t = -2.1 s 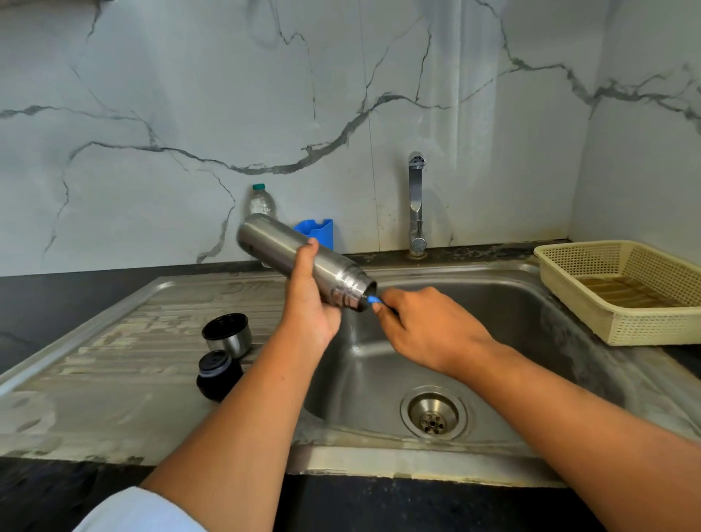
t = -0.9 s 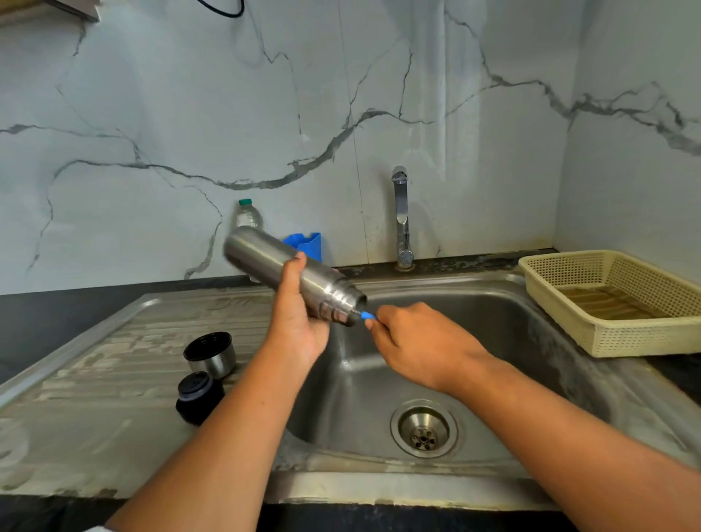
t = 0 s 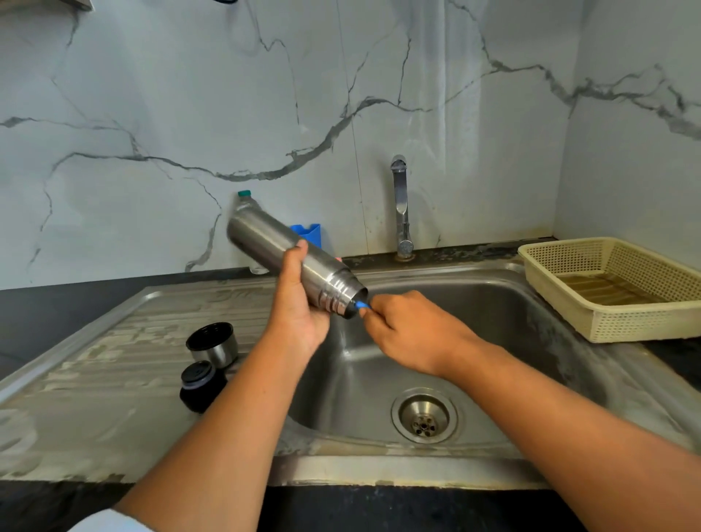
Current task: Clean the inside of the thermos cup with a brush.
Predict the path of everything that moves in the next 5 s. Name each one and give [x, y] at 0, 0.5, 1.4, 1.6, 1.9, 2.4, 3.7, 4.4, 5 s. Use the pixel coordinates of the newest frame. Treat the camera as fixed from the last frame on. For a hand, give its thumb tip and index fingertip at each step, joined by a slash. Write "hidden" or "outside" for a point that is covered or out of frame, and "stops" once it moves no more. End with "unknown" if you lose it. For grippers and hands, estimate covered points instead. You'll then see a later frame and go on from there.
stainless steel thermos: [296, 260] [321, 250] [290, 259] [268, 260] [267, 255] [311, 252] [264, 254] [286, 247] [273, 254]
bottle brush with blue handle and white bristles: [359, 304] [384, 281] [361, 299] [361, 299] [366, 298] [381, 280] [368, 294] [363, 296] [374, 302]
left hand: [307, 241]/[320, 250] [319, 246]/[329, 260] [307, 239]/[313, 247] [290, 238]/[299, 245] [286, 233]/[299, 241] [304, 234]/[324, 256] [281, 230]/[297, 238] [303, 228]/[320, 235] [292, 233]/[304, 242]
right hand: [365, 307]/[387, 334] [389, 284]/[401, 283] [361, 312]/[370, 309] [363, 314]/[374, 309] [368, 312]/[383, 312] [388, 285]/[389, 278] [374, 308]/[383, 303] [369, 300]/[373, 317] [372, 308]/[371, 316]

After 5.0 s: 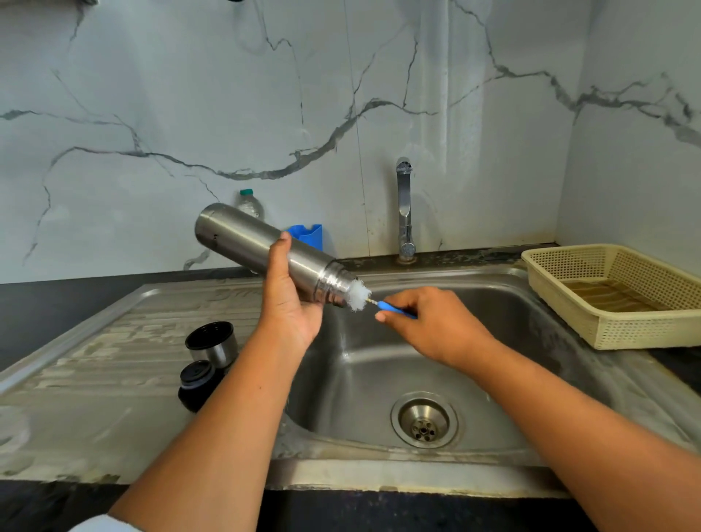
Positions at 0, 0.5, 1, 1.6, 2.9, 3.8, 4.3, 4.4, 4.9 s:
stainless steel thermos: [276, 253] [301, 256] [267, 251] [321, 250] [288, 254] [266, 244] [258, 253] [287, 252] [290, 251]
bottle brush with blue handle and white bristles: [378, 304] [367, 307] [381, 298] [397, 284] [373, 290] [374, 286] [369, 292] [361, 293] [373, 291]
left hand: [296, 233]/[307, 243] [315, 240]/[327, 251] [285, 228]/[299, 238] [323, 235]/[332, 253] [308, 232]/[317, 240] [284, 224]/[300, 232] [280, 231]/[292, 241] [299, 232]/[311, 241] [309, 232]/[320, 239]
right hand: [375, 311]/[375, 319] [363, 330]/[379, 334] [386, 317]/[406, 323] [401, 293]/[406, 286] [371, 303]/[382, 297] [376, 292]/[391, 304] [379, 293]/[384, 301] [366, 300]/[370, 300] [379, 296]/[385, 295]

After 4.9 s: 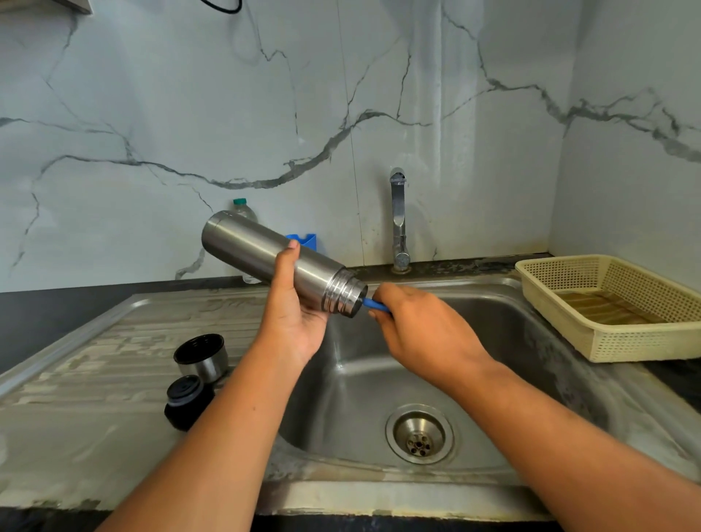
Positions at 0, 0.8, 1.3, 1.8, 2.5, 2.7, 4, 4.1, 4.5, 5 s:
stainless steel thermos: [283, 262] [259, 256] [290, 262] [256, 253] [277, 259] [264, 255] [321, 251] [324, 250] [304, 262] [275, 253]
bottle brush with blue handle and white bristles: [367, 303] [380, 310] [369, 317] [379, 312] [378, 313] [383, 309] [399, 298] [398, 298] [376, 321] [375, 320]
left hand: [302, 244]/[313, 250] [279, 237]/[296, 244] [308, 246]/[318, 254] [277, 233]/[295, 242] [302, 244]/[313, 252] [283, 236]/[299, 243] [320, 246]/[332, 262] [322, 251]/[331, 264] [314, 239]/[332, 253] [303, 239]/[313, 248]
right hand: [373, 309]/[379, 307] [382, 329]/[409, 337] [364, 345]/[388, 345] [380, 339]/[407, 341] [378, 337]/[401, 341] [385, 333]/[410, 337] [406, 307]/[405, 310] [403, 309]/[404, 311] [374, 349]/[388, 349] [386, 350]/[401, 348]

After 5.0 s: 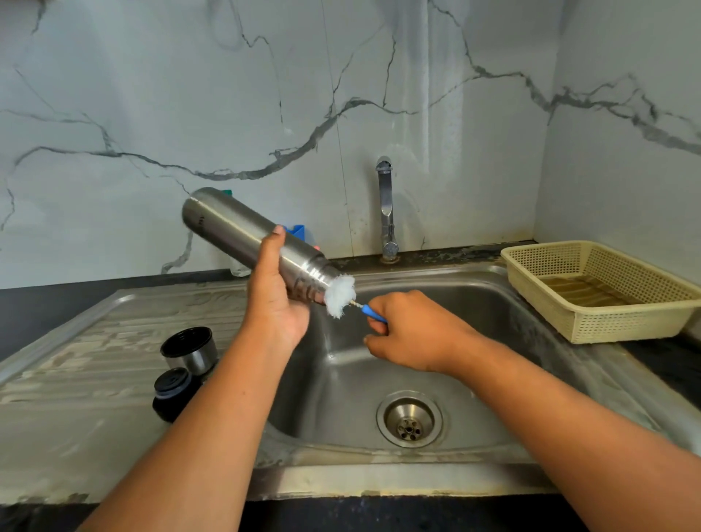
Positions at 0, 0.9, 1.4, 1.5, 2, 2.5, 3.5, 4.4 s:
stainless steel thermos: [261, 243] [272, 240] [264, 246] [283, 240] [255, 239] [263, 236] [249, 240] [261, 236]
bottle brush with blue handle and white bristles: [363, 308] [359, 300] [362, 302] [360, 300] [366, 300] [364, 296] [370, 299] [373, 295]
left hand: [289, 229]/[299, 238] [301, 229]/[306, 241] [298, 234]/[299, 246] [312, 232]/[311, 244] [290, 230]/[289, 239] [291, 219]/[296, 234] [278, 224]/[285, 236] [286, 222]/[293, 234]
right hand: [374, 338]/[388, 335] [373, 328]/[381, 330] [377, 325]/[387, 330] [371, 325]/[380, 328] [381, 322]/[391, 329] [381, 320]/[394, 325] [387, 324]/[399, 328] [388, 319]/[402, 325]

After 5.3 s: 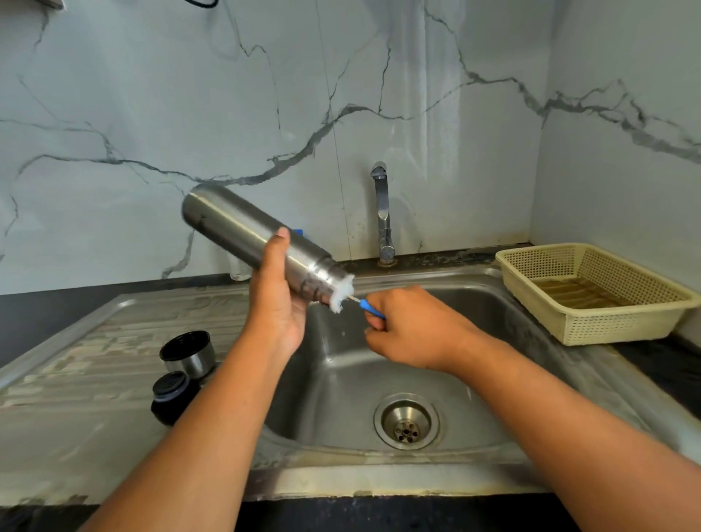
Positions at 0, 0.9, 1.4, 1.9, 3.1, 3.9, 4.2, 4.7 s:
stainless steel thermos: [262, 242] [308, 243] [229, 262] [264, 259] [293, 264] [268, 266] [262, 263] [227, 257]
bottle brush with blue handle and white bristles: [360, 303] [370, 294] [337, 297] [344, 300] [358, 292] [345, 301] [344, 300] [356, 294]
left hand: [290, 232]/[296, 244] [303, 243]/[319, 254] [256, 235]/[274, 242] [284, 241]/[297, 250] [273, 228]/[303, 257] [278, 241]/[293, 250] [274, 240]/[291, 249] [243, 233]/[276, 234]
right hand: [377, 332]/[388, 334] [361, 300]/[380, 295] [348, 298]/[363, 312] [342, 315]/[351, 307] [367, 293]/[363, 288] [338, 308]/[354, 316] [340, 306]/[359, 315] [361, 298]/[384, 314]

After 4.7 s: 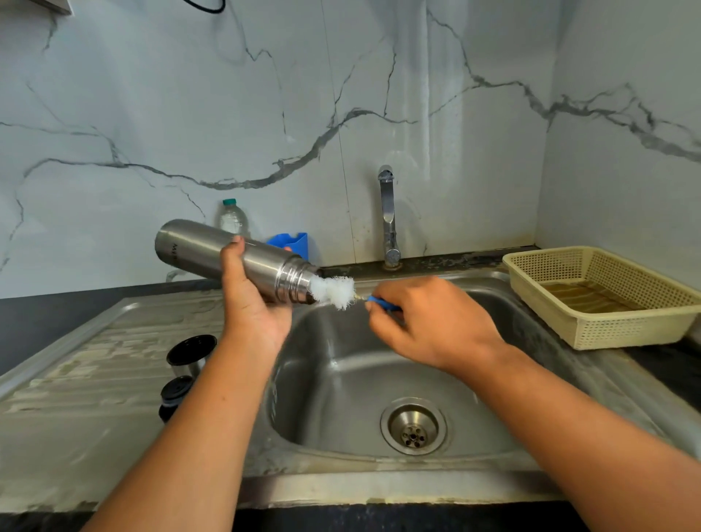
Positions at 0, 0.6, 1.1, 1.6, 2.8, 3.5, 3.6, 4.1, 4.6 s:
stainless steel thermos: [235, 261] [309, 266] [288, 262] [293, 251] [252, 264] [305, 262] [311, 259] [304, 266] [263, 257]
bottle brush with blue handle and white bristles: [366, 298] [375, 284] [369, 299] [364, 305] [349, 316] [377, 301] [381, 299] [373, 313] [361, 314]
left hand: [251, 237]/[284, 237] [301, 247]/[323, 274] [301, 245]/[311, 260] [296, 249]/[306, 252] [268, 241]/[285, 251] [308, 244]/[322, 263] [308, 242]/[324, 265] [298, 239]/[321, 256] [283, 236]/[296, 247]
right hand: [370, 302]/[394, 319] [388, 300]/[392, 296] [377, 299]/[372, 290] [364, 305]/[364, 303] [364, 329]/[376, 337] [382, 313]/[380, 316] [388, 307]/[384, 304] [374, 321]/[375, 319] [370, 342]/[382, 344]

